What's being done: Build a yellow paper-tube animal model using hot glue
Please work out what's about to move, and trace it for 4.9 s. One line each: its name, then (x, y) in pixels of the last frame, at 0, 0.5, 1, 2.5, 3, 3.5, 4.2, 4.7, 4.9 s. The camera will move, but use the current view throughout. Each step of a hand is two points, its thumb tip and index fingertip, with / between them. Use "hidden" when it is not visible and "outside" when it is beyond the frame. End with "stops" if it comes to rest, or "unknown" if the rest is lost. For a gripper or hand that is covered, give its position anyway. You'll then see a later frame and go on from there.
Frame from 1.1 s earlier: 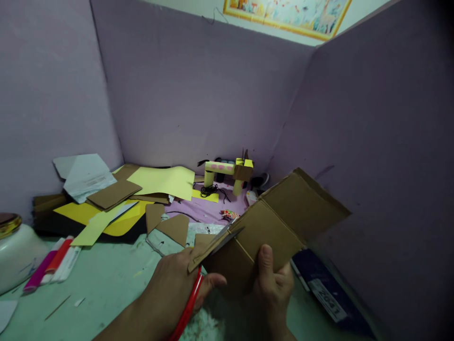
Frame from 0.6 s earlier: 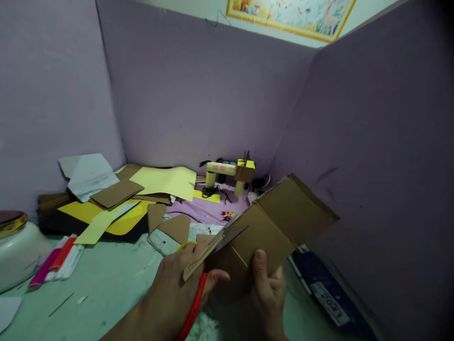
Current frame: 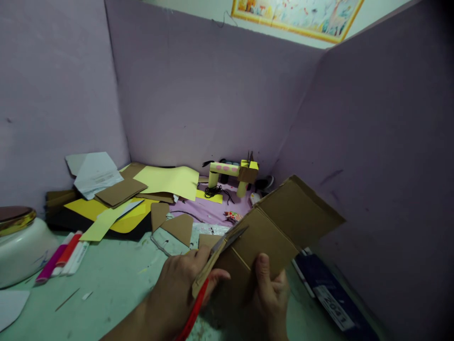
brown cardboard sheet: (270, 235) (268, 235) (269, 239) hidden (248, 258) (246, 259) (241, 266) (240, 275) (241, 277)
red-handled scissors: (213, 265) (209, 261) (213, 258) (214, 254) (214, 257) (220, 250) (213, 256) (218, 253) (220, 252)
left hand: (226, 269)/(212, 270) (224, 261)/(218, 261) (223, 258)/(221, 251) (223, 260)/(219, 248) (228, 262)/(216, 257) (234, 258)/(219, 251) (229, 264)/(214, 257) unknown
right hand: (264, 252)/(260, 244) (257, 252)/(258, 245) (253, 256)/(251, 247) unknown

